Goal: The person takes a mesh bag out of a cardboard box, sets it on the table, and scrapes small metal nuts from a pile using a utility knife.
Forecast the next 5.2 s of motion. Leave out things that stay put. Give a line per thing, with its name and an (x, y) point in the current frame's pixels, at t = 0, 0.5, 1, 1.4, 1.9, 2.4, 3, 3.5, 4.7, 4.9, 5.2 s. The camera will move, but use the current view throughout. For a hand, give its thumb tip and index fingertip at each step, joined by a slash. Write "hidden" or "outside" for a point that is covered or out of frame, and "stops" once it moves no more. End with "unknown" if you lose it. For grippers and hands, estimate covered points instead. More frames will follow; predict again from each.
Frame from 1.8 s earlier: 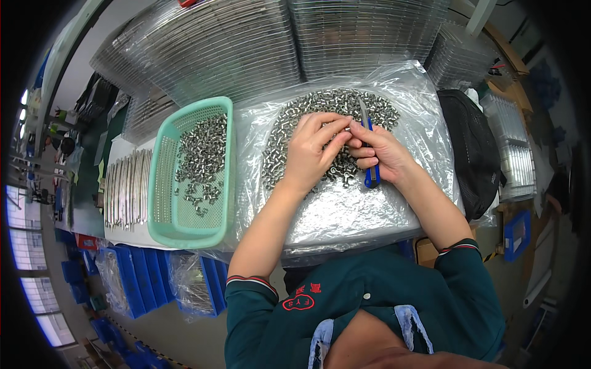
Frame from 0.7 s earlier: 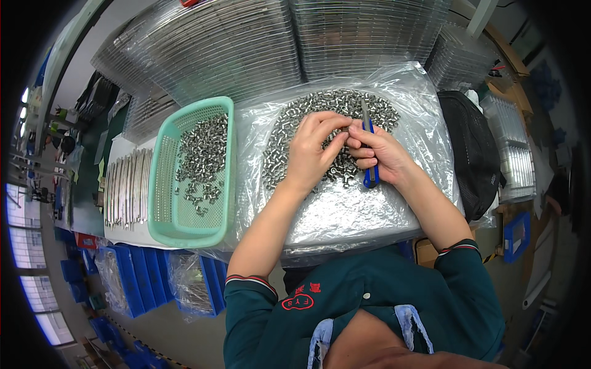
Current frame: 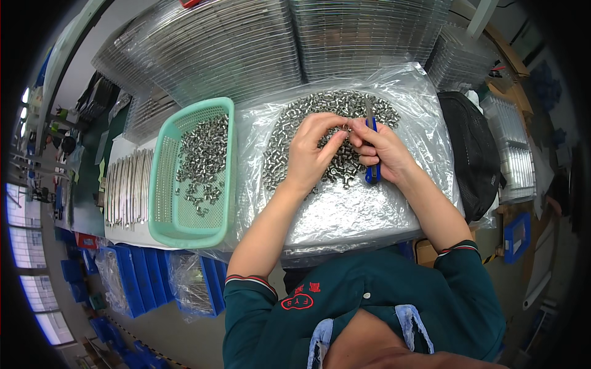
left hand: (344, 134)/(343, 122) (347, 135)/(344, 124) (264, 98)/(275, 90) (318, 130)/(316, 124) (319, 141)/(317, 131) (337, 134)/(332, 102) (323, 129)/(320, 120) (345, 137)/(343, 126) stops
right hand: (355, 123)/(350, 129) (353, 125)/(340, 132) (368, 111)/(357, 129) (371, 107)/(373, 129) (364, 112)/(359, 130) (353, 122)/(344, 130) (358, 117)/(342, 130) (354, 125)/(348, 134) (354, 124)/(350, 129) (355, 124)/(349, 131) (353, 124)/(342, 132)

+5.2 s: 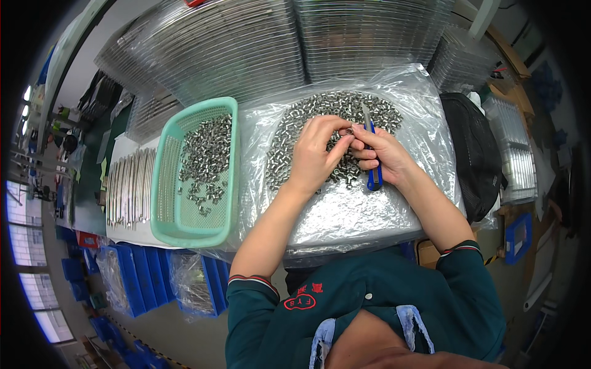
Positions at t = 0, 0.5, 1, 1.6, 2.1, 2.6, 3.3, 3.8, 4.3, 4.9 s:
small metal nut: hidden hidden hidden (348, 131) (348, 132) (355, 127) (349, 129) (349, 129) (349, 130) (325, 111)
left hand: (349, 139)/(346, 126) (244, 104)/(257, 91) (326, 138)/(319, 132) (344, 136)/(342, 125) (345, 138)/(345, 125) (322, 116)/(318, 110) (347, 136)/(349, 123) (346, 136)/(343, 120) (348, 137)/(344, 125) (313, 113)/(320, 106)
right hand: (356, 125)/(345, 133) (360, 123)/(342, 129) (377, 108)/(366, 122) (355, 129)/(349, 134) (353, 130)/(351, 136) (360, 122)/(345, 133) (356, 126)/(355, 135) (355, 127)/(346, 128) (356, 125)/(352, 135) (358, 121)/(347, 132)

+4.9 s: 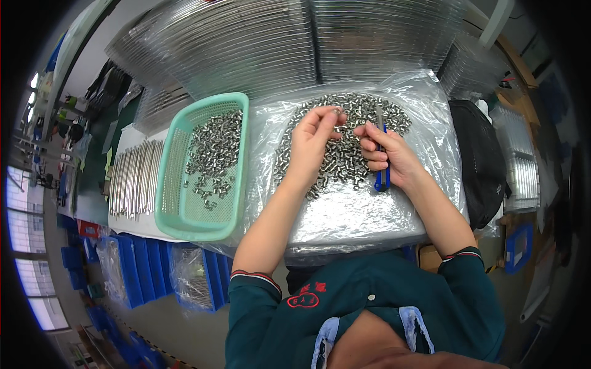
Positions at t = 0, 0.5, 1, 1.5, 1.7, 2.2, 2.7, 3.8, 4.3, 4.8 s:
blue utility knife: (382, 149) (388, 144) (392, 141) (384, 147) (384, 147) (383, 150) (383, 150) (382, 150) (384, 150) (392, 136)
small metal nut: hidden hidden (344, 131) (348, 120) (348, 121) (361, 129) (363, 129) (362, 130) (363, 130) (345, 116)
left hand: (326, 112)/(333, 106) (316, 103)/(320, 100) (343, 135)/(343, 126) (341, 120)/(346, 114) (342, 121)/(349, 115) (358, 131)/(355, 117) (357, 133)/(357, 123) (358, 135)/(357, 125) (360, 136)/(359, 125) (341, 117)/(345, 108)
right hand: (370, 123)/(358, 133) (383, 112)/(362, 123) (395, 107)/(374, 114) (371, 124)/(360, 131) (368, 127)/(359, 134) (370, 125)/(364, 134) (369, 126)/(365, 134) (369, 127)/(365, 132) (369, 126)/(366, 135) (391, 113)/(375, 114)

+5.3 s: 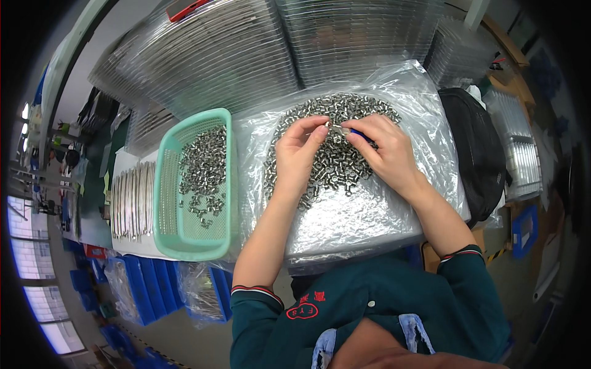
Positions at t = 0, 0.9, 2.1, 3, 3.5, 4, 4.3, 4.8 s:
blue utility knife: (363, 137) (376, 138) (368, 153) (381, 140) (371, 148) (372, 148) (368, 153) (368, 153)
small metal nut: (329, 125) (322, 126) (344, 134) hidden hidden hidden hidden hidden
small metal nut: hidden hidden hidden hidden hidden (317, 142) (340, 133) (341, 137)
left hand: (324, 129)/(324, 119) (315, 127)/(322, 119) (343, 143)/(339, 125) (318, 132)/(314, 124) (316, 137)/(313, 130) (315, 147)/(311, 139) (336, 141)/(334, 127) (340, 142)/(332, 109)
right hand: (353, 136)/(350, 124) (370, 119)/(356, 116) (350, 130)/(338, 140) (371, 114)/(356, 112) (353, 128)/(342, 126) (353, 129)/(342, 128) (348, 132)/(345, 139) (349, 134)/(348, 139)

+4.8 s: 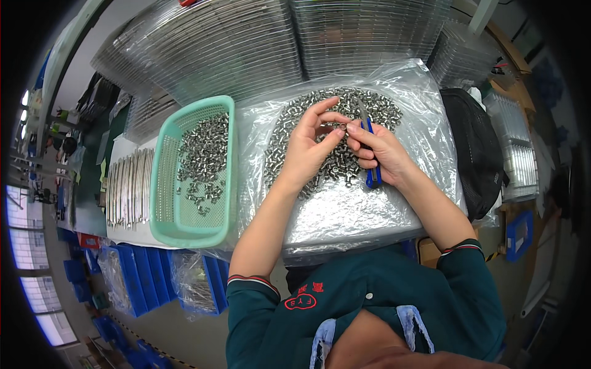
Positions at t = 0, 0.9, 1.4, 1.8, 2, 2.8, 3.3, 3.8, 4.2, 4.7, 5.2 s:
small metal nut: (344, 128) (349, 122) (346, 125) (346, 124) (346, 124) (346, 127) (346, 128) (349, 125) (330, 114) hidden hidden
left hand: (343, 133)/(336, 100) (340, 130)/(337, 114) (342, 131)/(341, 122) (343, 131)/(342, 121) (343, 130)/(343, 120) (343, 132)/(341, 122) (345, 134)/(343, 122) (347, 134)/(340, 117) (324, 118)/(323, 109) (283, 101)/(280, 94) (316, 116)/(309, 109)
right hand: (352, 125)/(350, 131) (356, 120)/(345, 131) (353, 124)/(351, 132) (354, 124)/(353, 132) (354, 124)/(352, 133) (353, 124)/(351, 130) (353, 123)/(349, 132) (356, 121)/(342, 129) (354, 122)/(339, 129) (367, 108)/(347, 119) (358, 117)/(346, 125)

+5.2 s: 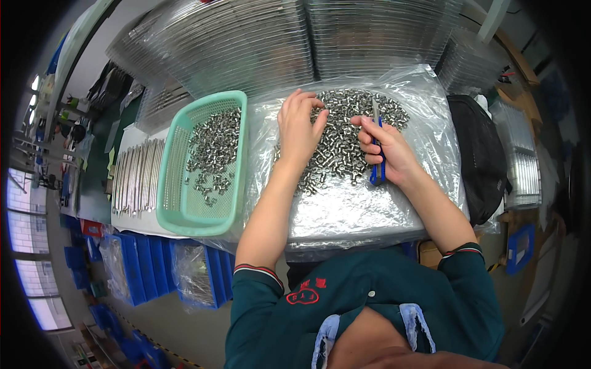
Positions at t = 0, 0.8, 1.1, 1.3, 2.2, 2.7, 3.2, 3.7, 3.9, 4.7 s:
left hand: (324, 115)/(318, 109) (352, 132)/(350, 120) (319, 118)/(318, 120) (326, 112)/(327, 107) (351, 131)/(351, 121) (351, 132)/(348, 117) (350, 130)/(351, 120) (351, 134)/(348, 121) (351, 133)/(349, 122) (261, 96)/(269, 87)

